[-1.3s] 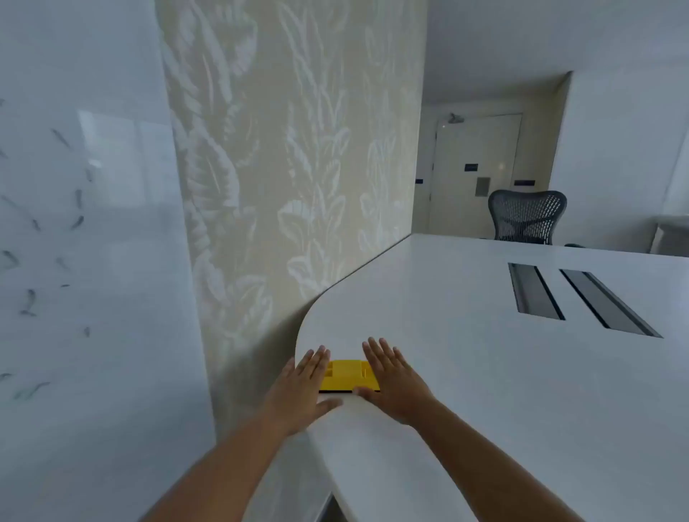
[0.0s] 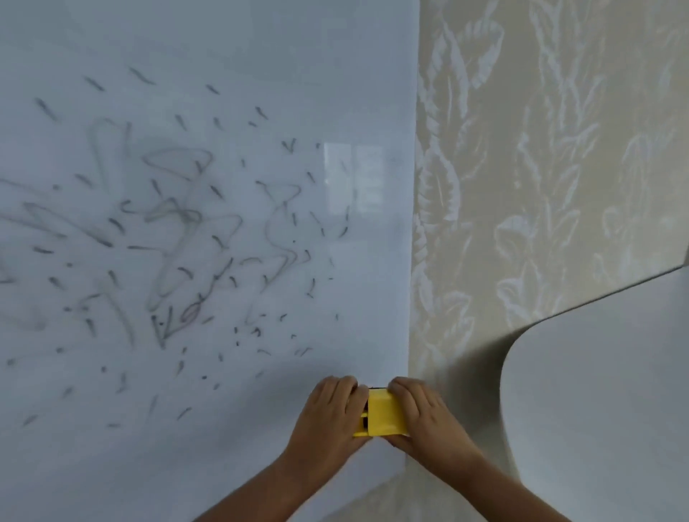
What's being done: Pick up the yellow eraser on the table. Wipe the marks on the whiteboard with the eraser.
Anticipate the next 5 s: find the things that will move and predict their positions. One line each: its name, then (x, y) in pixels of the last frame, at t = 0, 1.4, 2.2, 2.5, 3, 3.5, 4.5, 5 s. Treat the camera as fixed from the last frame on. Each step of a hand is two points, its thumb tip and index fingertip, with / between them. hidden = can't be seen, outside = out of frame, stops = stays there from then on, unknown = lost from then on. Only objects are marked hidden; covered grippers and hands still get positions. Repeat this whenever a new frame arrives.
yellow whiteboard eraser: (379, 412) outside outside outside outside outside outside outside
left hand: (372, 450)/(363, 397) outside outside outside outside outside outside outside
right hand: (376, 421)/(385, 384) outside outside outside outside outside outside outside

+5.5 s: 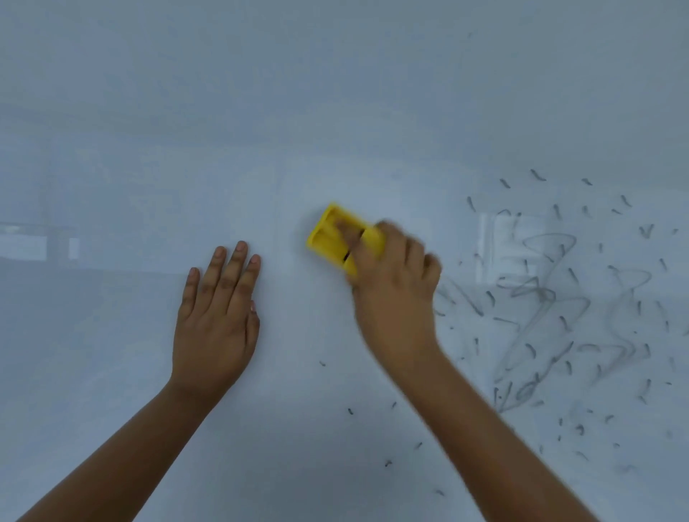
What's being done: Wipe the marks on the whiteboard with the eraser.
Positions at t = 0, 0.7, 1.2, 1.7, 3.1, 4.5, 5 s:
yellow whiteboard eraser: (353, 245) (387, 403) (446, 419) (454, 451) (590, 432) hidden (683, 324)
left hand: (243, 295)/(247, 248) (242, 300)/(244, 253) (239, 303)/(243, 257) (241, 307)/(240, 258) (402, 323)/(404, 278) unknown
right hand: (358, 277)/(351, 221) (372, 433)/(380, 377) (426, 447)/(433, 391) (422, 482)/(439, 419) (570, 443)/(574, 400) unknown

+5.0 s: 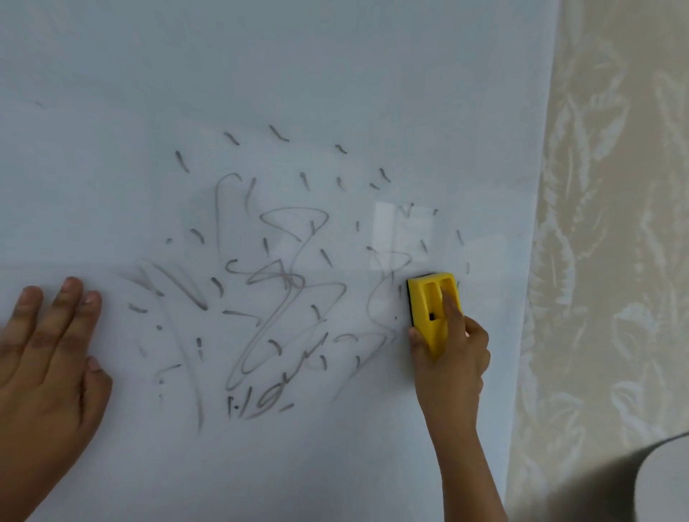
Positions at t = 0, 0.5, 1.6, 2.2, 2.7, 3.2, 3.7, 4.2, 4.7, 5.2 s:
yellow whiteboard eraser: (437, 316) (477, 290) (372, 214) (310, 141) (199, 165) (139, 252) (174, 298) (207, 313) (172, 390) (227, 413)
right hand: (414, 327)/(452, 288) (457, 284)/(501, 262) (356, 233)/(383, 179) (285, 178)/(318, 119) (191, 204)/(200, 137) (146, 284)/(130, 214) (161, 330)/(160, 264) (183, 340)/(203, 280) (137, 432)/(158, 363) (207, 440)/(220, 382)

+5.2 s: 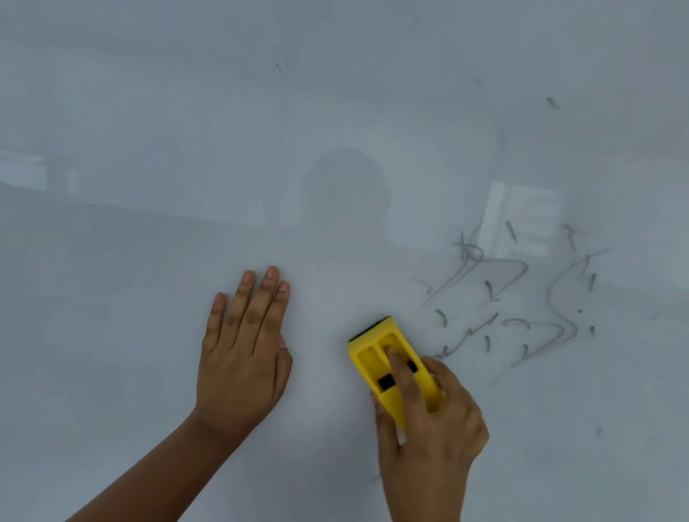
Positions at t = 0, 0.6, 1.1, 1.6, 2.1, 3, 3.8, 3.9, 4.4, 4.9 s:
yellow whiteboard eraser: (395, 372) (416, 398) (422, 430) (471, 429) (590, 444) (591, 311) (558, 251) (500, 259) (527, 232) (507, 177)
left hand: (270, 325)/(273, 274) (269, 326)/(271, 276) (271, 327)/(271, 276) (271, 329)/(273, 279) (272, 332)/(272, 281) (273, 339)/(278, 286) (274, 340)/(278, 288) (274, 340)/(279, 287) (274, 344)/(282, 288) (278, 342)/(287, 282)
right hand: (375, 392)/(391, 342) (397, 423)/(413, 375) (406, 453)/(413, 410) (446, 449)/(469, 407) (545, 437)/(614, 429) (551, 307)/(622, 285) (517, 261)/(576, 227) (470, 276)/(518, 227) (491, 249)/(542, 202) (474, 202)/(518, 144)

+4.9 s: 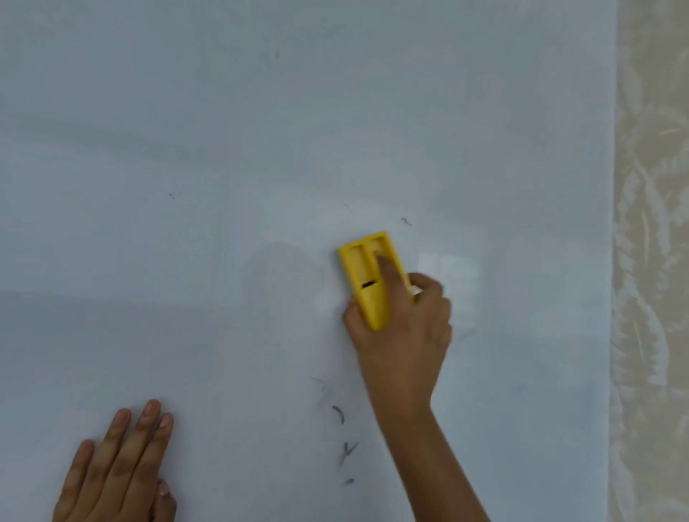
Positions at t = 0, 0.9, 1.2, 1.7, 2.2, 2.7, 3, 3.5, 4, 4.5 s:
yellow whiteboard eraser: (376, 281) (334, 251) (280, 214) (165, 255) (254, 387) (354, 415) (286, 479) (387, 467) (469, 401) (262, 428)
left hand: (164, 464)/(177, 393) (165, 453)/(171, 384) (160, 455)/(170, 389) (160, 468)/(168, 407) (153, 481)/(168, 409) (152, 486)/(167, 415) (151, 489)/(165, 421) (153, 497)/(164, 429) (170, 498)/(172, 431) (243, 490)/(226, 413)
right hand: (352, 302)/(381, 254) (316, 274)/(339, 227) (258, 244)/(282, 193) (167, 299)/(169, 235) (242, 414)/(251, 354) (320, 415)/(354, 374) (265, 498)/(282, 440) (370, 477)/(384, 434) (443, 413)/(475, 377) (256, 445)/(250, 402)

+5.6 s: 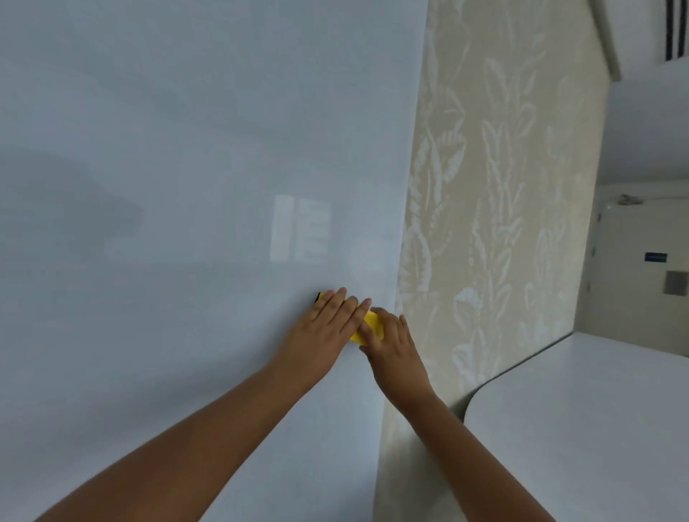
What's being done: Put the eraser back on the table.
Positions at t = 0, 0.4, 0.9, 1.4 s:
yellow whiteboard eraser: (355, 322) (464, 395) outside outside
left hand: (330, 327)/(356, 295) (422, 440)/(450, 376) outside outside/(555, 483)
right hand: (365, 351)/(355, 310) (493, 435)/(467, 384) outside outside

